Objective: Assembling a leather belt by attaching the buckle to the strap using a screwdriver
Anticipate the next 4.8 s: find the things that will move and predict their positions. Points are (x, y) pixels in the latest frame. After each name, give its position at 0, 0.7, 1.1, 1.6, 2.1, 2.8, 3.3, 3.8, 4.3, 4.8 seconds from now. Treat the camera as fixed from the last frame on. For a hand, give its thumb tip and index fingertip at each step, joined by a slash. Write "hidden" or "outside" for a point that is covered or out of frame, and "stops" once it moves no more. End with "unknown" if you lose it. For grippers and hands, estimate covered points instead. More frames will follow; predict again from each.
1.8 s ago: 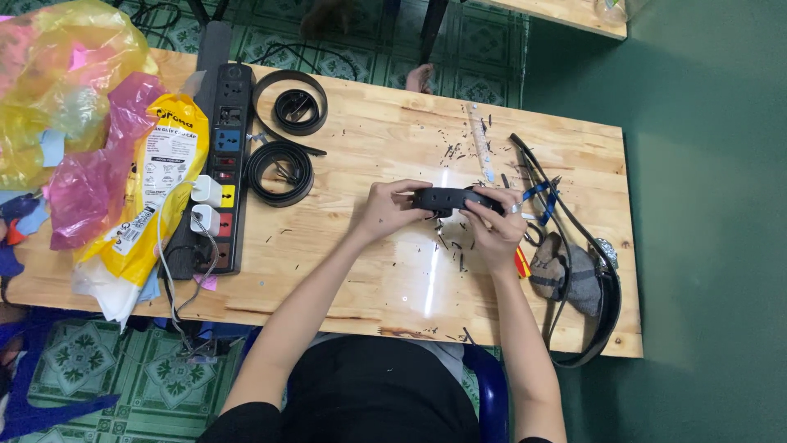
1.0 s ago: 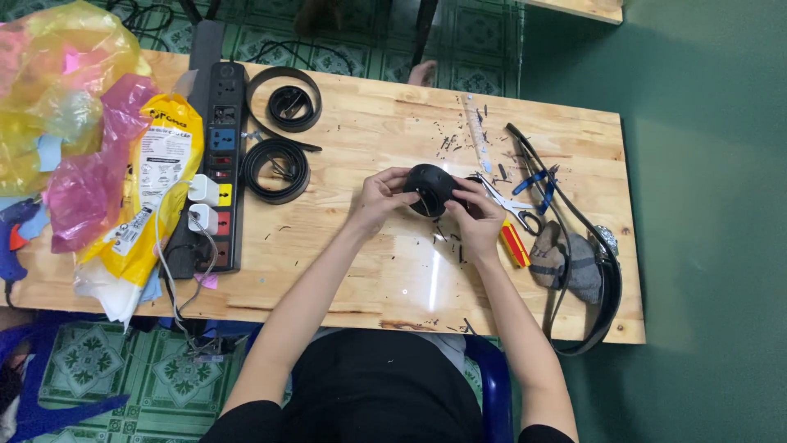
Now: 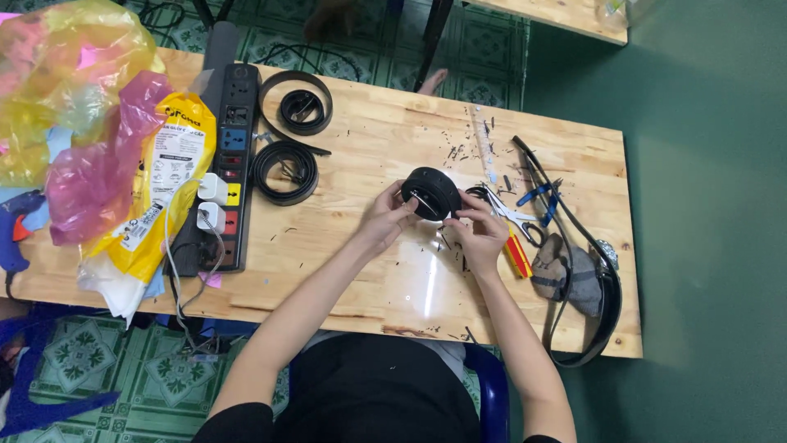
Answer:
black leather belt with buckle: (430, 193) (425, 190) (428, 192) (439, 234) (426, 281) (433, 201) (433, 189) (436, 190) (443, 206) (444, 203)
left hand: (419, 199)/(418, 183) (419, 200)/(408, 183) (428, 201)/(417, 180) (437, 252)/(437, 224) (399, 300)/(404, 274) (427, 215)/(426, 181) (428, 195)/(424, 171) (437, 199)/(433, 183) (454, 221)/(444, 208) (454, 231)/(432, 170)
right hand: (443, 218)/(456, 213) (439, 218)/(451, 213) (449, 212)/(457, 203) (459, 215)/(450, 210) (462, 270)/(457, 266) (472, 198)/(467, 185) (460, 195)/(459, 180) (451, 208)/(464, 176) (423, 210)/(465, 190) (429, 210)/(462, 190)

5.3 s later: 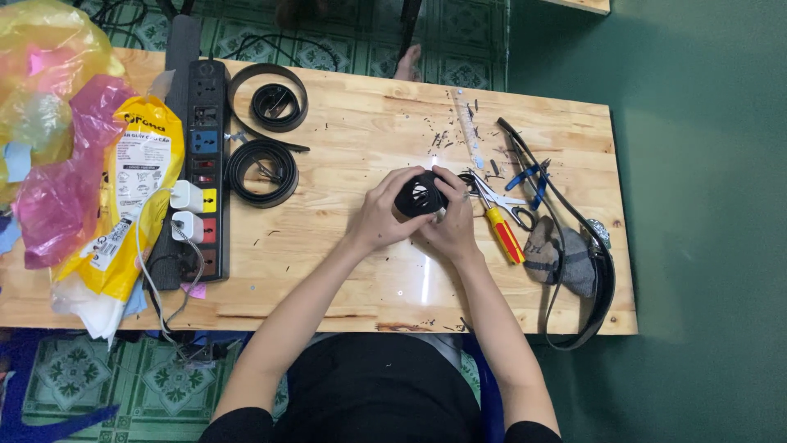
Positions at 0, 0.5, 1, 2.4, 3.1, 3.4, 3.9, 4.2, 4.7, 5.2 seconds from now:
black leather belt with buckle: (421, 194) (409, 187) (412, 184) (412, 182) (409, 181) (409, 179) (410, 187) (412, 188) (397, 173) (414, 182)
left hand: (434, 216)/(425, 169) (423, 200)/(405, 159) (414, 193)/(404, 151) (417, 201)/(406, 164) (414, 197)/(407, 164) (413, 198)/(404, 162) (418, 198)/(412, 187) (417, 198)/(412, 188) (412, 191)/(380, 154) (421, 204)/(398, 184)
right hand: (411, 206)/(436, 184) (403, 207)/(427, 174) (408, 204)/(420, 178) (414, 203)/(429, 181) (412, 202)/(422, 180) (414, 201)/(432, 174) (410, 204)/(432, 178) stops

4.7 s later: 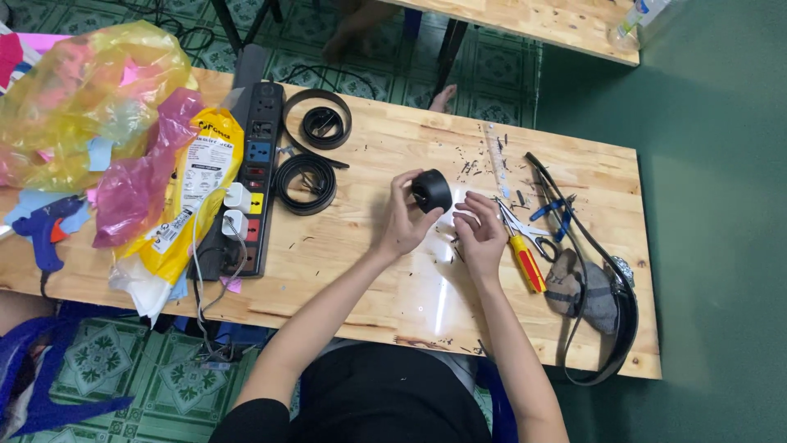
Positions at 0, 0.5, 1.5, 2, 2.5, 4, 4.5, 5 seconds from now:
black leather belt with buckle: (432, 192) (445, 202) (441, 198) (412, 184) (417, 181) (421, 189) (424, 192) (426, 194)
left hand: (443, 210)/(417, 173) (451, 223)/(431, 203) (452, 220)/(432, 194) (418, 202)/(416, 171) (423, 193)/(436, 179) (429, 195)/(430, 176) (418, 212)/(437, 180) (420, 210)/(440, 187)

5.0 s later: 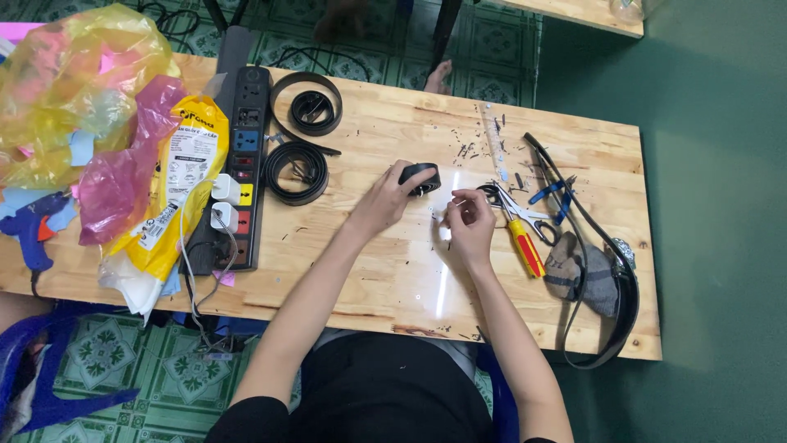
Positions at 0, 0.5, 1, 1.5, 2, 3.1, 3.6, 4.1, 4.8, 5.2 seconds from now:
black leather belt with buckle: (419, 180) (426, 179) (426, 177) (435, 175) (423, 192) (419, 200) (428, 192) (433, 197) (429, 205) (427, 201)
left hand: (414, 197)/(433, 172) (430, 203)/(415, 149) (429, 203)/(415, 148) (426, 196)/(413, 140) (416, 194)/(411, 144) (413, 178)/(412, 157) (414, 205)/(418, 148) (410, 200)/(419, 152) (397, 174)/(389, 134) (403, 174)/(389, 137)
right hand: (451, 205)/(452, 195) (442, 207)/(465, 182) (467, 200)/(510, 172) (443, 211)/(467, 178) (437, 210)/(453, 196) (433, 211)/(450, 186) (420, 220)/(455, 179) (433, 217)/(474, 190) (545, 198)/(504, 220) (525, 189)/(495, 197)

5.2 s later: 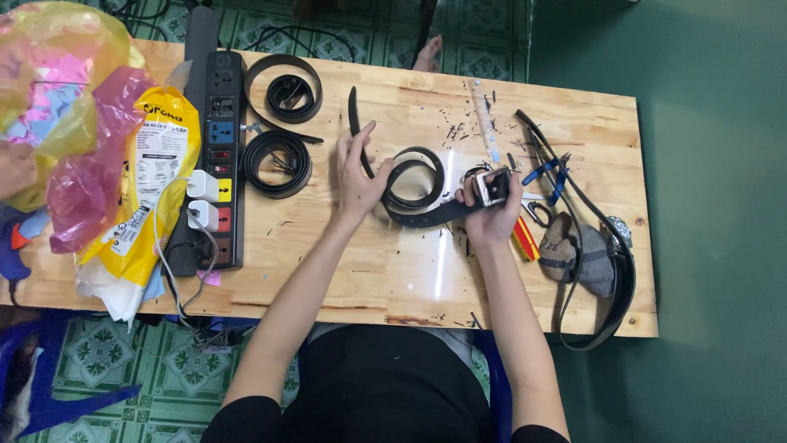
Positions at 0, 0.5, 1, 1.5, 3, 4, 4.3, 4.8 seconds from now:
black leather belt with buckle: (416, 190) (417, 187) (414, 182) (413, 186) (409, 184) (387, 163) stops
left hand: (389, 162)/(372, 123) (388, 153)/(384, 141) (434, 207)/(443, 194) (422, 178)/(427, 177) (407, 174)/(406, 153) (406, 166)/(393, 149) (446, 201)/(441, 177) (433, 192)/(435, 183)
right hand: (517, 172)/(486, 182) (486, 179)/(469, 184) (442, 202)/(448, 189) (437, 196)/(443, 170) (453, 187)/(465, 163) (452, 186)/(473, 160) (442, 190)/(462, 161) (456, 183)/(458, 174)

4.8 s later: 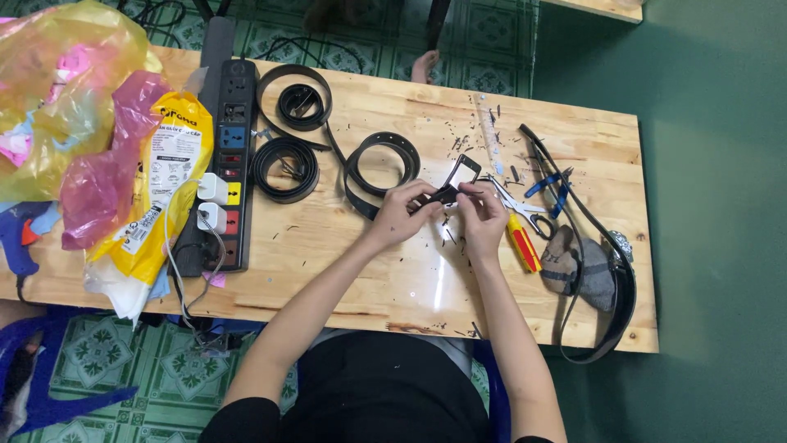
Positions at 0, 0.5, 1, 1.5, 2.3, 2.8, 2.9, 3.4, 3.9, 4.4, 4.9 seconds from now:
black leather belt with buckle: (389, 176) (389, 174) (391, 174) (393, 172) (386, 167) (377, 164) stops
screwdriver with yellow and red handle: (521, 241) (521, 241) (521, 241) (521, 241) (526, 246) (479, 227) stops
left hand: (437, 201)/(439, 193) (435, 205)/(435, 203) (435, 210)/(433, 212) (436, 209)/(435, 204) (423, 184)/(422, 178) (418, 175)/(419, 174) (418, 177)/(419, 174) (423, 182)/(419, 172) (427, 187)/(424, 178) (428, 185)/(427, 182) (429, 187)/(425, 186)
right hand: (460, 193)/(462, 184) (468, 198)/(463, 187) (457, 199)/(454, 187) (464, 187)/(465, 190) (504, 199)/(506, 185) (441, 196)/(439, 192) (443, 196)/(440, 192) (447, 195)/(444, 190) (443, 196)/(446, 195) stops

